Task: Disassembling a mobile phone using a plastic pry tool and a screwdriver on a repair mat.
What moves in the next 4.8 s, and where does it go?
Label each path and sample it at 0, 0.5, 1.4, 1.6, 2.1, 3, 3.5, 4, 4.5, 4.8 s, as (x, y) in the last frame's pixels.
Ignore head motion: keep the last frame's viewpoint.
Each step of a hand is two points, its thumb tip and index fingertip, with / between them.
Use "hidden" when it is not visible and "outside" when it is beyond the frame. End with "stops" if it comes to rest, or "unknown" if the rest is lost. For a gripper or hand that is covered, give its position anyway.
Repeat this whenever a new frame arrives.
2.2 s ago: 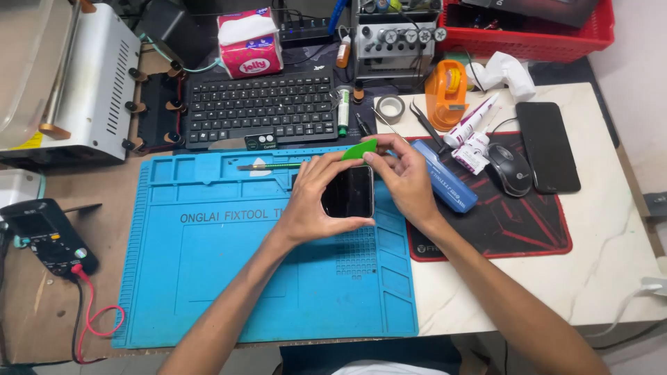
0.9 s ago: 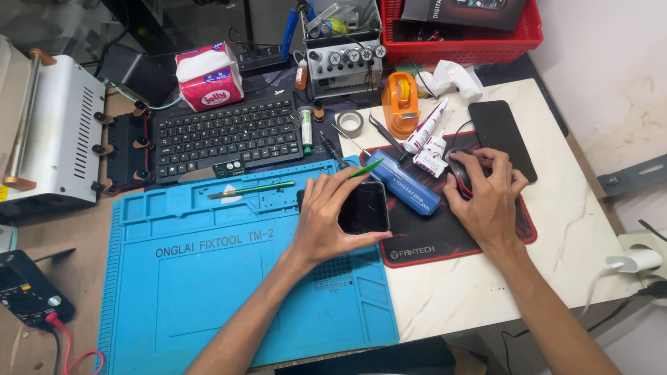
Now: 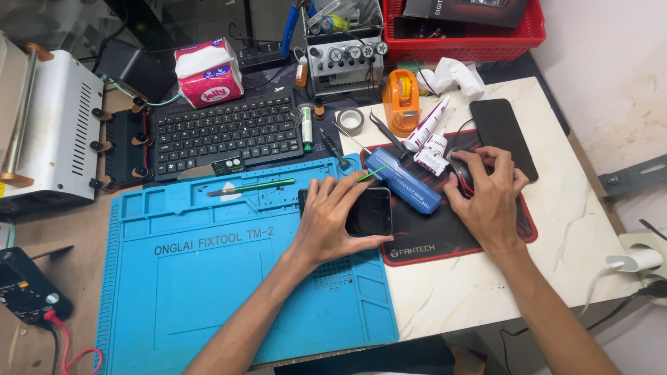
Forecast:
black-screen smartphone body: (347, 211) (347, 212) (344, 210) (344, 210) (345, 210) (295, 199) (274, 201) stops
green plastic pry tool: (371, 174) (372, 174) (368, 172) (368, 171) (369, 172) (314, 157) (300, 157) (326, 165) stops
left hand: (390, 236)/(373, 181) (391, 237)/(373, 180) (388, 234)/(370, 177) (388, 234)/(370, 177) (389, 234)/(371, 178) (339, 218)/(316, 164) (316, 226)/(294, 168) (312, 215)/(288, 173) stops
right hand: (454, 178)/(457, 157) (454, 178)/(463, 154) (453, 177)/(468, 157) (452, 177)/(468, 158) (451, 177)/(467, 155) (373, 163)/(382, 135) (312, 164)/(310, 160) (318, 170)/(322, 155) (314, 173)/(318, 158) (314, 175)/(315, 163)

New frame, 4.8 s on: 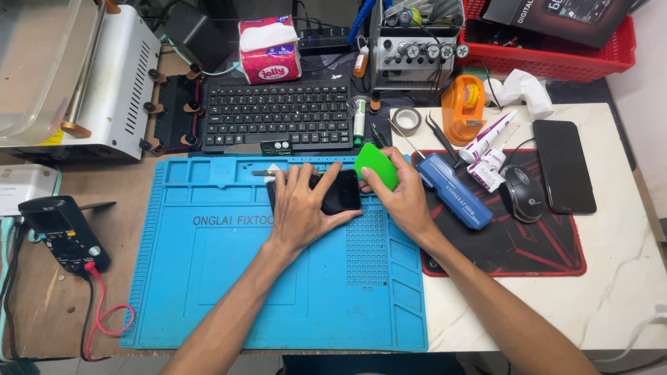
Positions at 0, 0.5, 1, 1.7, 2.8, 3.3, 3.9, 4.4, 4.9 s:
black-screen smartphone body: (316, 194) (315, 196) (315, 196) (315, 197) (318, 203) (324, 201) (343, 159) (320, 171) (330, 169)
green plastic pry tool: (376, 167) (367, 167) (367, 162) (368, 166) (359, 166) (374, 174) (400, 167) (375, 185) (380, 178)
left hand: (358, 213)/(341, 165) (358, 213)/(337, 168) (358, 212)/(335, 169) (362, 207)/(333, 170) (361, 220)/(341, 175) (366, 221)/(347, 175) (331, 168)/(271, 132) (311, 155)/(308, 137) (323, 142)/(319, 137)
right hand: (365, 171)/(366, 159) (359, 169)/(356, 167) (355, 167)/(353, 167) (358, 169)/(357, 168) (359, 175)/(350, 173) (360, 177)/(362, 164) (389, 157)/(391, 142) (362, 177)/(357, 168) (365, 180)/(366, 172)

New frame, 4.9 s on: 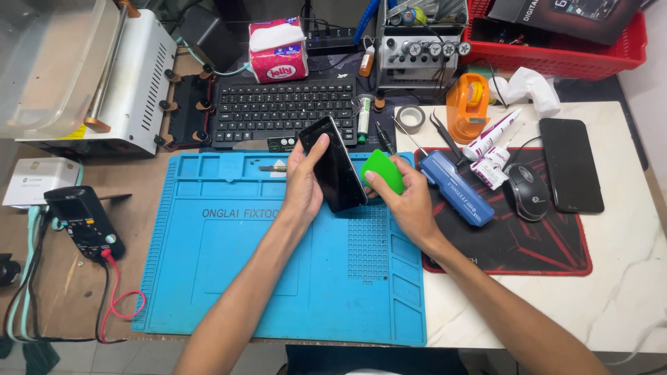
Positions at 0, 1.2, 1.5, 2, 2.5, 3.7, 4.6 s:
black-screen smartphone body: (333, 165) (338, 181) (351, 190) (357, 197) (354, 199) (321, 170) (347, 148)
green plastic pry tool: (381, 173) (376, 173) (390, 160) (395, 157) (393, 157) (351, 200) (350, 204)
left hand: (327, 138)/(324, 133) (340, 152)/(321, 134) (358, 161)/(348, 143) (363, 162)/(363, 154) (367, 164)/(370, 164) (298, 132)/(314, 147) (356, 176)/(332, 115)
right hand: (366, 175)/(368, 167) (364, 168)/(364, 169) (377, 160)/(376, 163) (378, 153)/(378, 155) (379, 156)/(379, 160) (346, 193)/(336, 168) (347, 198)/(353, 141)

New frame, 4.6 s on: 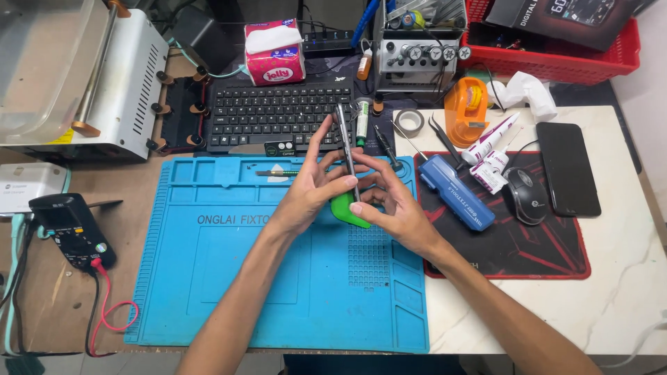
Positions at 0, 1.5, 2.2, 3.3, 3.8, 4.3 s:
black-screen smartphone body: (346, 154) (322, 161) (325, 161) (200, 132) (204, 132) (252, 137)
silver phone back cover: (350, 154) (354, 149) (362, 154) (241, 197) (241, 201) (327, 172)
left hand: (356, 183)/(330, 120) (337, 168)/(329, 144) (340, 166)/(332, 143) (211, 126)/(215, 111) (216, 127)/(220, 112) (263, 134)/(259, 120)
right hand: (347, 205)/(352, 146) (369, 188)/(362, 145) (387, 163)/(382, 151) (261, 193)/(266, 180) (264, 192)/(268, 172) (355, 172)/(350, 152)

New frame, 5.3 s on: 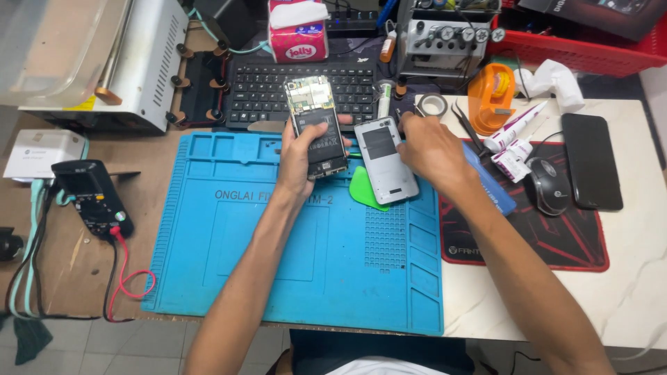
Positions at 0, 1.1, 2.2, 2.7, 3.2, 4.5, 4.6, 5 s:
black-screen smartphone body: (316, 127) (257, 123) (350, 136) (353, 142) (357, 146) (350, 140) (351, 140) (356, 143)
silver phone back cover: (387, 160) (267, 166) stops
black precision screwdriver: (398, 118) hidden (397, 93) (381, 114) (381, 114) (380, 113) (382, 114) (385, 109)
left hand: (326, 126)/(322, 110) (269, 120)/(262, 100) (359, 138)/(358, 122) (363, 141)/(363, 123) (366, 148)/(368, 127) (359, 142)/(360, 125) (361, 139)/(362, 120) (365, 145)/(368, 122)
right hand: (406, 148)/(407, 130) (375, 116)/(374, 115) (382, 110)/(380, 99) (361, 122)/(360, 116) (362, 129)/(363, 120) (368, 120)/(360, 114) (368, 124)/(365, 116) (370, 127)/(371, 122)

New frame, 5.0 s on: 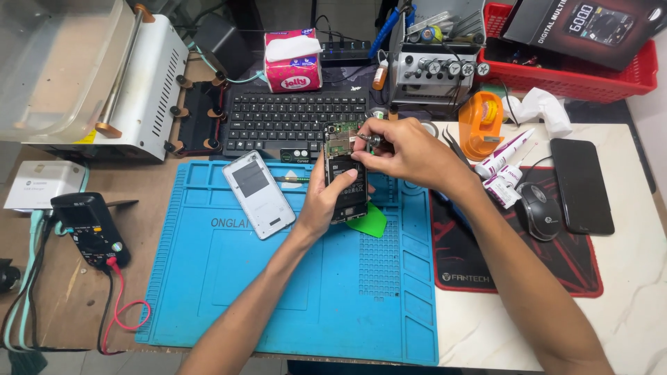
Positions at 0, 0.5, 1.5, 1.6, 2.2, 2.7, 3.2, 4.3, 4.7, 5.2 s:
black precision screwdriver: (373, 140) (373, 143) (389, 143) (390, 138) (402, 139) (401, 140) (401, 139) (397, 148) (383, 150) (396, 150)
right hand: (359, 157)/(360, 152) (361, 159)/(358, 150) (379, 155)/(374, 136) (382, 145)/(376, 130) (382, 143)/(380, 133) (380, 145)/(381, 137) (380, 146)/(381, 137) (372, 150)/(381, 132) (387, 133)/(401, 162) (380, 153)/(383, 138)

